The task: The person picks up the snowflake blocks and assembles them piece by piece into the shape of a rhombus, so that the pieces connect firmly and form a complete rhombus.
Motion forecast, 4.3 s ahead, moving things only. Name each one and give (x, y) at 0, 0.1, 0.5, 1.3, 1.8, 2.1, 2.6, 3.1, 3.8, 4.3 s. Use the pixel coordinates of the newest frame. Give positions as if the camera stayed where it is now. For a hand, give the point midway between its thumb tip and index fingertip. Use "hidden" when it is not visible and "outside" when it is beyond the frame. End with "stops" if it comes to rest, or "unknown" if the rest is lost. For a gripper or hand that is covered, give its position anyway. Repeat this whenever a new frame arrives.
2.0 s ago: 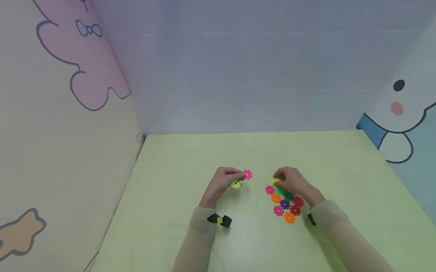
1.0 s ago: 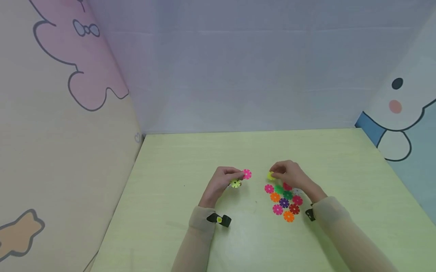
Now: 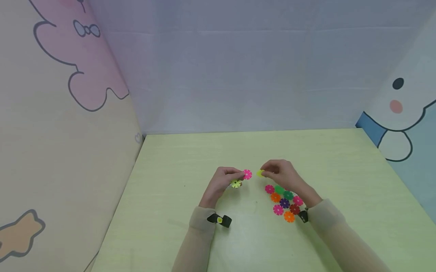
yellow snowflake block: (261, 173) (260, 173) (257, 174) (254, 174) (254, 173) (253, 173) stops
right hand: (260, 173) (259, 173) (257, 173) (255, 175) (254, 174) (253, 174) stops

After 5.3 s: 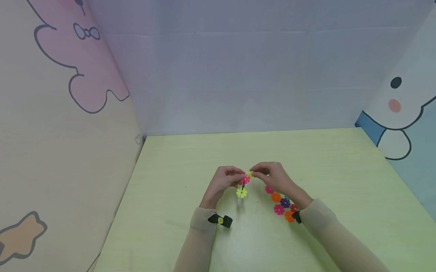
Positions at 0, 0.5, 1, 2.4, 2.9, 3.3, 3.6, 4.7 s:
white snowflake block: (299, 190) (299, 190) (299, 190) (299, 190) (298, 190) (298, 190) (298, 190) (298, 180)
right hand: (250, 174) (250, 173) (261, 175) (293, 190) (295, 191) (295, 191) (295, 190) (294, 179)

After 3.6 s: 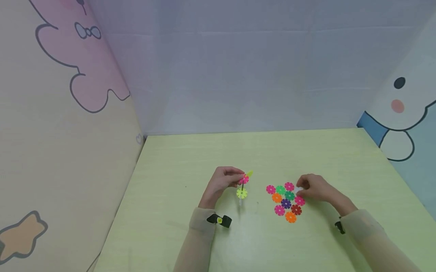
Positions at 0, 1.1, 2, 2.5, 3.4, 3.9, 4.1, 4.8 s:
white snowflake block: (299, 190) (299, 181) (267, 173) (260, 172) stops
right hand: (296, 191) (295, 179) (265, 171) (259, 170) (256, 170) stops

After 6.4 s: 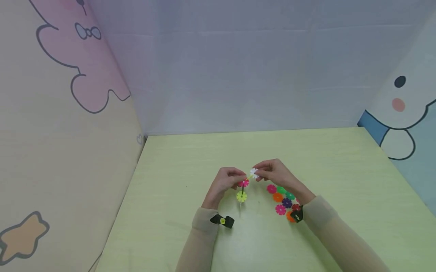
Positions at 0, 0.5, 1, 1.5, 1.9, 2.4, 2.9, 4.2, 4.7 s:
pink snowflake block: (272, 189) (272, 189) (272, 189) (272, 189) (272, 189) (271, 188) (271, 188) (264, 180) (260, 174)
right hand: (253, 172) (250, 172) (249, 173) (259, 173) (269, 184) (269, 190) (270, 189) (264, 179) (261, 173)

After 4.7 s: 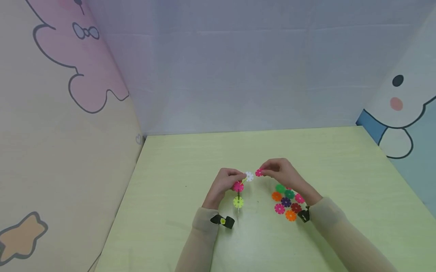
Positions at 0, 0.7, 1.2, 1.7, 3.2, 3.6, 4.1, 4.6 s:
chain of connected snowflake blocks: (238, 202) (237, 202) (237, 202) (237, 204) (245, 209) (244, 208) (241, 206) (241, 206)
pink snowflake block: (259, 173) (256, 174) (256, 174) (255, 175) (253, 176) (252, 174) (250, 174) (249, 172)
right hand: (260, 172) (256, 173) (256, 174) (255, 175) (254, 175) (260, 171) (275, 175) (288, 186)

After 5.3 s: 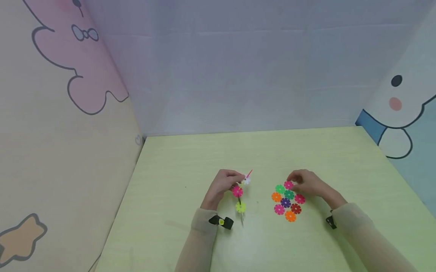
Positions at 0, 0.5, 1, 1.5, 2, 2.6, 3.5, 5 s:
pink snowflake block: (289, 185) (290, 183) (290, 182) (284, 173) (272, 169) (263, 169) (257, 167) (255, 171)
right hand: (288, 186) (290, 184) (290, 180) (283, 172) (272, 168) (262, 168) (256, 166) (254, 169)

